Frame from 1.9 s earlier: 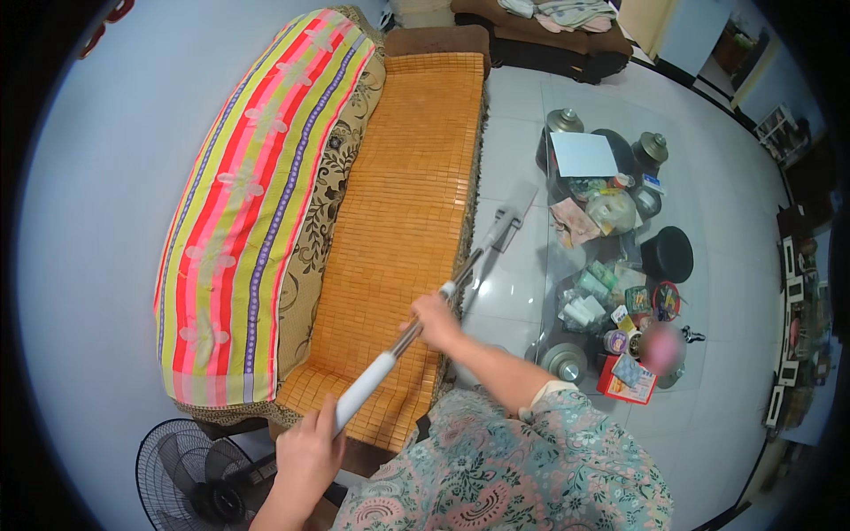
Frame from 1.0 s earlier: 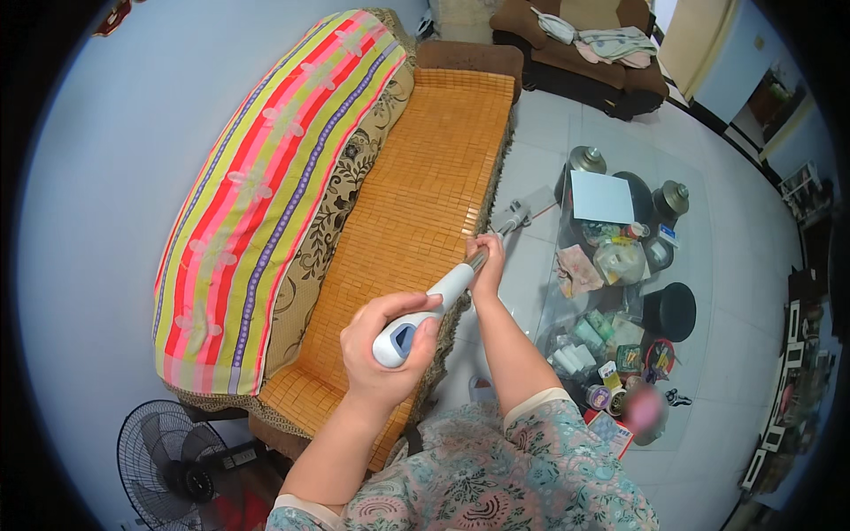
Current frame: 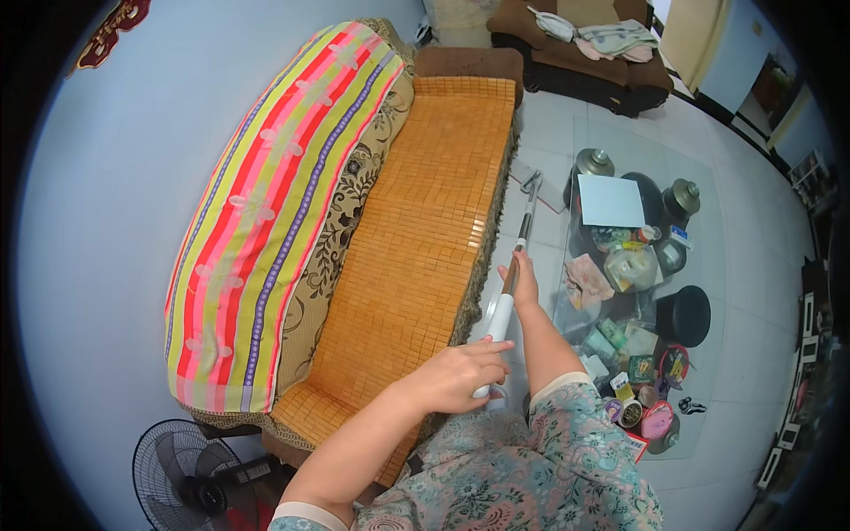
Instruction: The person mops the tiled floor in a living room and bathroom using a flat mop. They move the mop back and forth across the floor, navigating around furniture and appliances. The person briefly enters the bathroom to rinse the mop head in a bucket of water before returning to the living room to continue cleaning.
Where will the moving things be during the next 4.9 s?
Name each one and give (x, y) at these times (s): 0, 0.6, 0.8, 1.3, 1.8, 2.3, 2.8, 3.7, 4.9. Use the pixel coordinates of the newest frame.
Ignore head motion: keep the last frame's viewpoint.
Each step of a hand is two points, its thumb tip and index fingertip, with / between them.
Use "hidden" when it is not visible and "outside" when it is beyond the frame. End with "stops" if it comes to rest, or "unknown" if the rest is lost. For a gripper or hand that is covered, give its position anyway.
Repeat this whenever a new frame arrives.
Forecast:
flat mop with white handle: (514, 265) (474, 269) (477, 255) (462, 179) (464, 139) (438, 157) (457, 136) (479, 113) (471, 166)
left hand: (482, 387)/(492, 381) (366, 405)/(355, 386) (373, 391)/(374, 387) (329, 199)/(335, 201) (337, 104)/(333, 111) (290, 103)/(290, 115) (339, 80)/(334, 92) (380, 58)/(373, 67) (373, 184)/(374, 180)
right hand: (507, 257)/(512, 251) (458, 291)/(463, 273) (463, 266)/(474, 266) (470, 211)/(479, 212) (469, 181)/(475, 184) (461, 207)/(466, 205) (469, 183)/(480, 180) (479, 163)/(493, 162) (482, 197)/(486, 192)

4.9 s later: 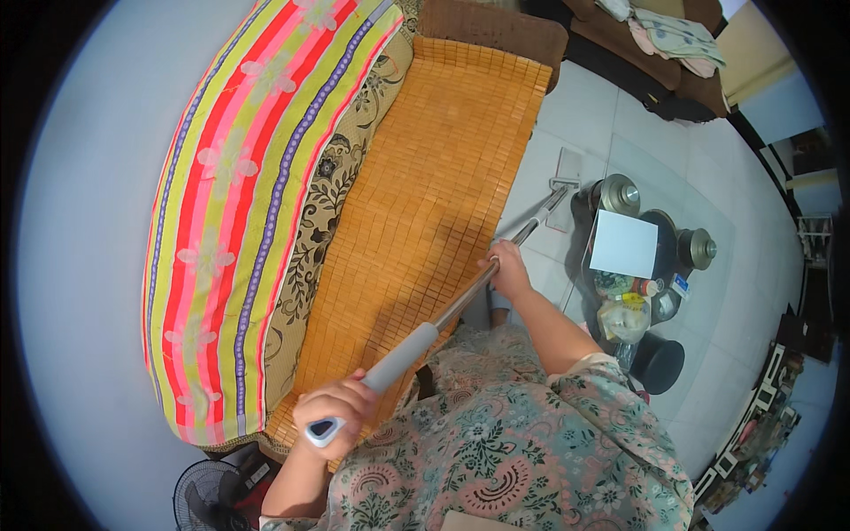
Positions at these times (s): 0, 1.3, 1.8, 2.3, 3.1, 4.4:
flat mop with white handle: (487, 275) (560, 155) (517, 120) (555, 101) (526, 91) (514, 44)
left hand: (364, 417)/(366, 417) (511, 225)/(483, 225) (554, 80)/(557, 76) (572, 58)/(582, 59) (536, 42)/(544, 43) (526, 39)/(523, 39)
right hand: (488, 257)/(494, 254) (518, 173)/(531, 172) (550, 138)/(549, 128) (568, 126)/(568, 118) (552, 116)/(548, 104) (563, 199)/(567, 200)

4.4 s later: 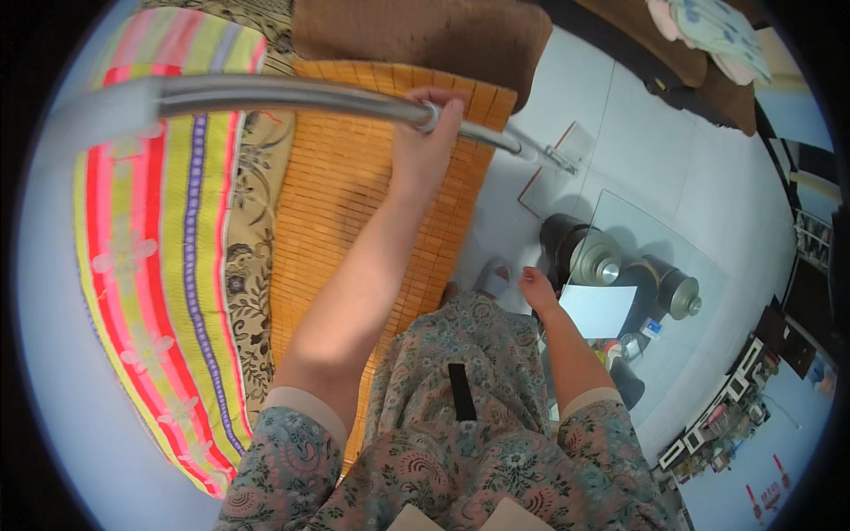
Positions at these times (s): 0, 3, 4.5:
flat mop with white handle: (428, 117) (522, 158) (421, 299)
left hand: (453, 101)/(449, 95) (471, 123)/(481, 119) (166, 507)/(144, 476)
right hand: (517, 277)/(524, 267) (503, 256)/(509, 251) (445, 252)/(448, 248)

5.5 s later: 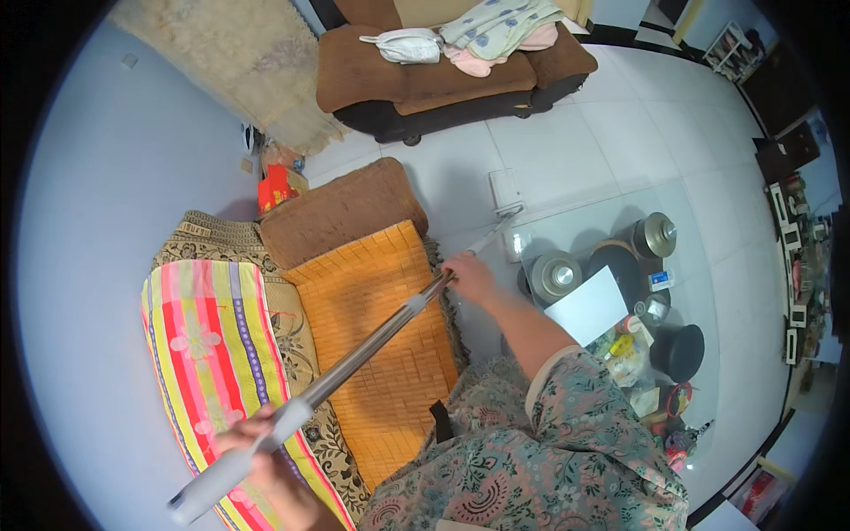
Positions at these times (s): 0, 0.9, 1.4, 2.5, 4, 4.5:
flat mop with white handle: (417, 304) (397, 359) (471, 430) (494, 530) (489, 517) outside
left hand: (262, 453)/(248, 438) (286, 517)/(284, 504) outside outside outside outside
right hand: (449, 281)/(449, 275) (409, 354)/(406, 335) (462, 409)/(464, 399) (491, 462)/(489, 462) (486, 456)/(473, 450) (523, 515)/(510, 514)

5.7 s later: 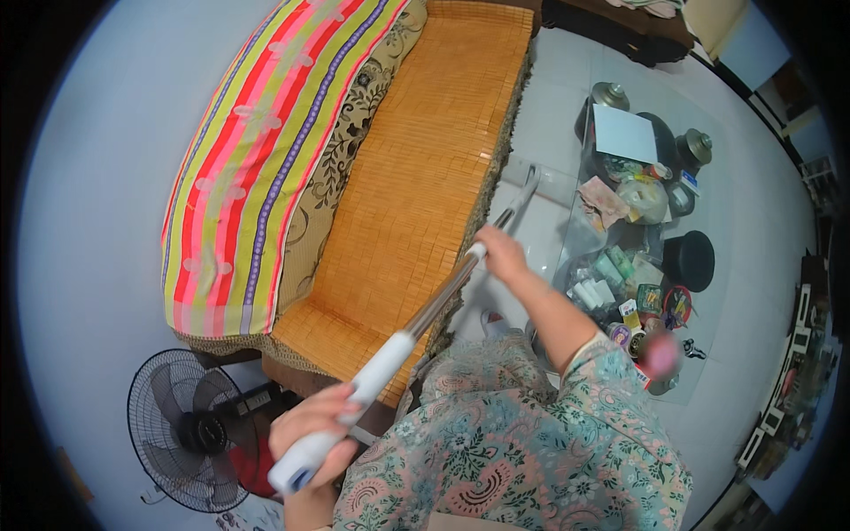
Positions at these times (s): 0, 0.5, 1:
flat mop with white handle: (473, 256) (468, 280) (406, 479)
left hand: (358, 445)/(342, 426) (381, 450)/(372, 439) outside
right hand: (486, 249)/(478, 242) (474, 269)/(468, 253) (426, 441)/(420, 424)

